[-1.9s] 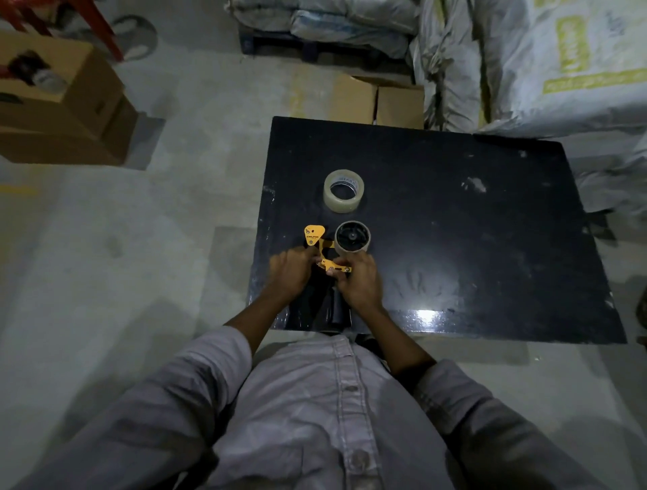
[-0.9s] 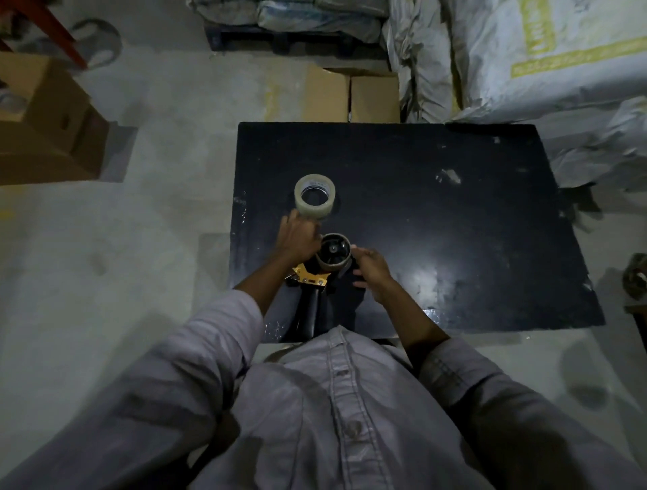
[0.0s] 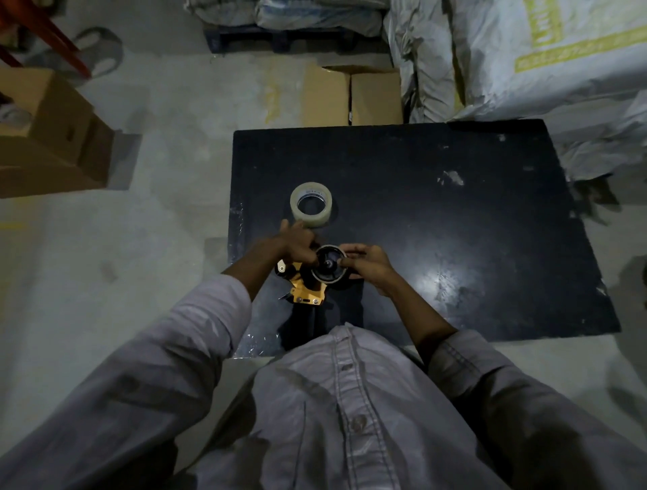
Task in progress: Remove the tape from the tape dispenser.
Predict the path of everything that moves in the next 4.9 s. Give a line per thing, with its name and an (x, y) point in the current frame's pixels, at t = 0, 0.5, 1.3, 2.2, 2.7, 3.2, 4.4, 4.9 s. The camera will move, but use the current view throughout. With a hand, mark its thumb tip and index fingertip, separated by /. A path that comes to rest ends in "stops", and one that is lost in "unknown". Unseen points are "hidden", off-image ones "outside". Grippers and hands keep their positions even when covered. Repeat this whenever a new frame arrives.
left hand: (314, 260)/(311, 251) (317, 253)/(318, 253) (319, 259)/(319, 250) (319, 258)/(321, 246) (319, 260)/(321, 248) (323, 261)/(322, 248) (331, 259)/(321, 245) (329, 240)/(328, 234)
right hand: (341, 259)/(342, 248) (337, 257)/(344, 251) (333, 259)/(340, 248) (331, 258)/(342, 250) (330, 260)/(341, 253) (332, 259)/(339, 254) (332, 256)/(344, 248) (339, 249)/(341, 226)

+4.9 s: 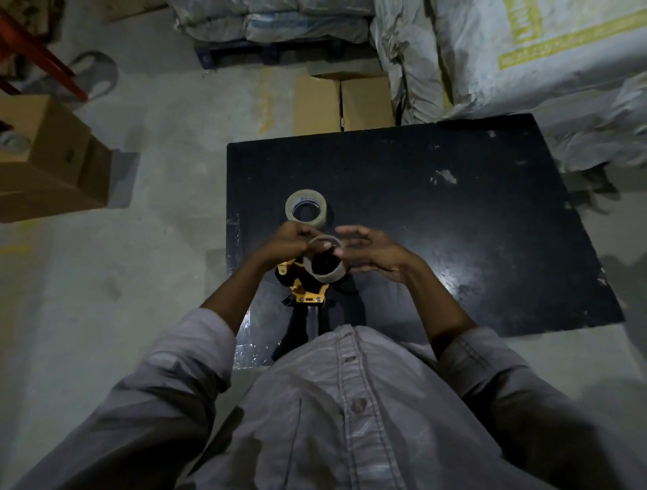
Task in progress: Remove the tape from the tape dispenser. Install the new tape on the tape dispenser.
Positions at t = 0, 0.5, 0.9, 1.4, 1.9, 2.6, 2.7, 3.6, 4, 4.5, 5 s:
nearly empty tape roll core: (325, 258) (373, 226) (393, 247) stops
full roll of clear tape: (305, 209) (305, 209) (305, 209) (305, 209) (304, 208) (299, 215) (302, 219) (328, 241) (326, 243) (316, 244) (318, 242)
left hand: (325, 245)/(324, 240) (345, 209)/(354, 216) (394, 237)/(383, 234) (294, 222)/(292, 217) (276, 238)/(276, 236) (288, 209)/(296, 211) (291, 212)/(299, 214) (320, 233)/(315, 205) (332, 250)/(324, 236) (314, 236)/(313, 235) (321, 239)/(314, 237)
right hand: (335, 254)/(336, 230) (360, 250)/(373, 211) (377, 261)/(398, 233) (309, 231)/(324, 195) (298, 227)/(305, 221) (312, 241)/(326, 200) (317, 240)/(329, 206) (335, 245)/(339, 231) (339, 239)/(337, 223) (329, 243)/(326, 220) (330, 239)/(334, 232)

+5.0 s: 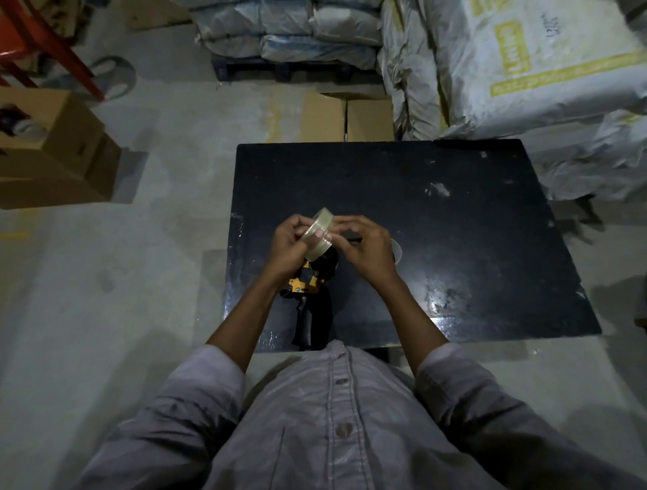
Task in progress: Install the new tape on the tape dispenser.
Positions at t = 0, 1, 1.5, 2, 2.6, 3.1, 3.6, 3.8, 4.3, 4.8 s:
full roll of clear tape: (317, 233) (319, 232) (331, 250) (330, 264) (320, 253) (337, 244) (334, 249) (331, 253) (330, 252) (324, 253)
left hand: (320, 231)/(314, 230) (324, 233)/(313, 234) (338, 246)/(322, 228) (327, 249)/(327, 231) (313, 241)/(311, 227) (309, 232)/(314, 229) (295, 249)/(304, 248) (292, 254)/(301, 253) (298, 255)/(303, 250) (310, 251)/(303, 260)
right hand: (329, 231)/(333, 226) (338, 227)/(342, 227) (339, 225)/(334, 237) (341, 224)/(328, 240) (318, 240)/(337, 222) (352, 244)/(345, 233) (344, 239)/(347, 229) (341, 242)/(344, 231) (334, 239)/(336, 230) (339, 241)/(330, 229)

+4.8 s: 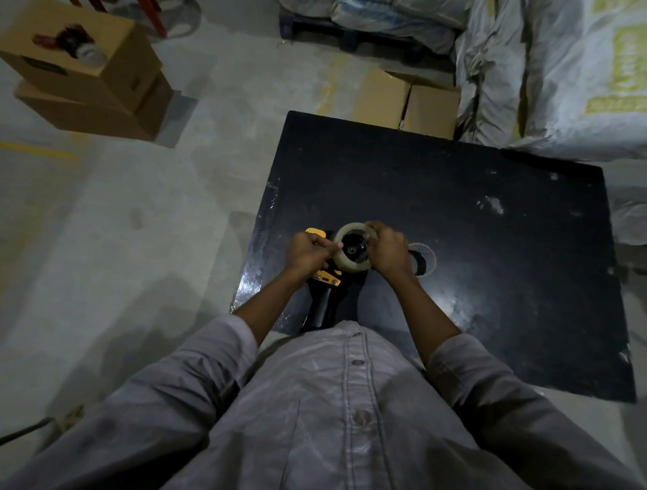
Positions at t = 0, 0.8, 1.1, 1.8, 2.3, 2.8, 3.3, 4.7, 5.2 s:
left hand: (341, 241)/(332, 249) (338, 254)/(328, 253) (336, 258)/(326, 254) (349, 264)/(331, 238) (347, 263)/(331, 239) (350, 262)/(334, 234) (348, 259)/(330, 235) (351, 267)/(324, 247) (355, 261)/(339, 229)
right hand: (373, 237)/(367, 222) (363, 231)/(358, 216) (362, 233)/(357, 218) (360, 227)/(353, 214) (360, 228)/(352, 217) (364, 231)/(357, 221) (363, 231)/(357, 219) (356, 228)/(348, 222) (350, 211)/(348, 237)

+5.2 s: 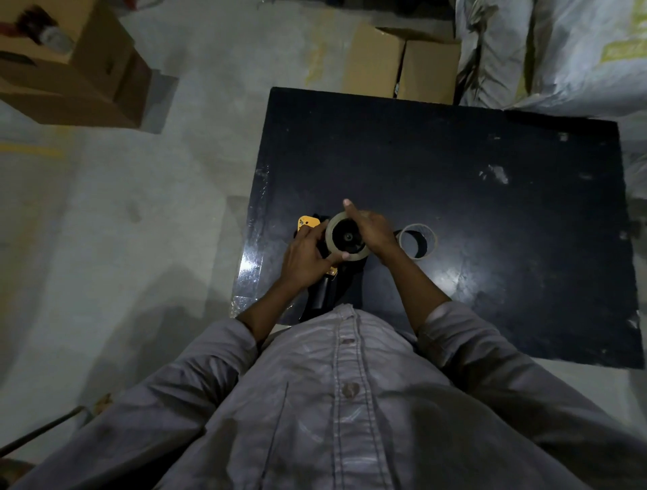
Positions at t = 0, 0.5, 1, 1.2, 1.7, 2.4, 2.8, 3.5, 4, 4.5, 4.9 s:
yellow and black tape dispenser: (328, 271) (310, 231) (308, 232) (307, 231) (308, 230) (316, 278) (316, 237) stops
full roll of clear tape: (349, 235) (346, 239) (342, 247) (342, 247) (342, 250) (344, 264) (342, 264) (347, 264) (346, 265) stops
left hand: (352, 249)/(333, 215) (357, 263)/(329, 219) (353, 268)/(324, 228) (354, 267)/(323, 227) (351, 272)/(322, 229) (343, 288)/(324, 242) (351, 294)/(327, 241) (354, 291)/(330, 242) (352, 289)/(329, 243) (348, 293)/(326, 244) (345, 295)/(327, 250)
right hand: (343, 196)/(344, 222) (339, 198)/(345, 226) (328, 213)/(347, 239) (326, 212)/(338, 233) (330, 212)/(347, 240) (342, 226)/(351, 254) (344, 228)/(352, 250) (354, 226)/(347, 245) (355, 225)/(350, 250) (349, 227)/(344, 250) (345, 225)/(360, 261)

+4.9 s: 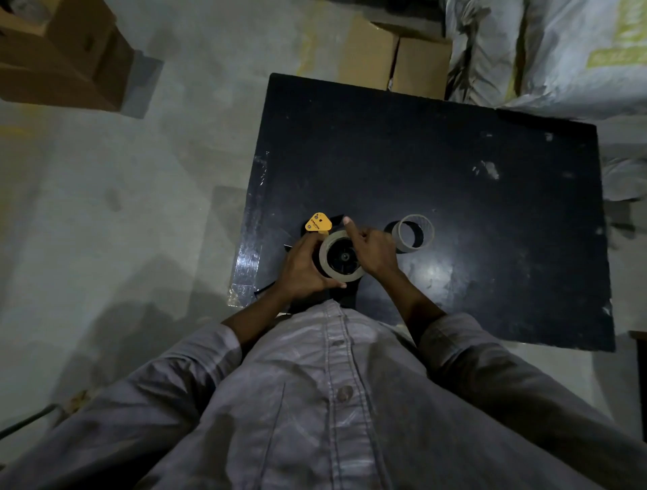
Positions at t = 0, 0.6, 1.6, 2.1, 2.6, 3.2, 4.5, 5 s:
yellow and black tape dispenser: (317, 227) (319, 229) (326, 240) (313, 272) (308, 267) (310, 260) (313, 254) (320, 231)
full roll of clear tape: (344, 256) (347, 258) (346, 273) (346, 266) (346, 260) (338, 263) (341, 262) (344, 263)
left hand: (346, 283)/(328, 238) (345, 286)/(334, 234) (336, 271)/(334, 254) (329, 265)/(331, 246) (332, 258)/(331, 243) (325, 257)/(318, 247) (330, 254)/(322, 247) (346, 286)/(337, 229)
right hand: (347, 214)/(360, 250) (354, 215)/(361, 251) (359, 267)/(356, 254) (362, 261)/(362, 249) (369, 247)/(362, 241) (351, 245)/(354, 238) (351, 236)/(350, 239) (360, 259)/(356, 256)

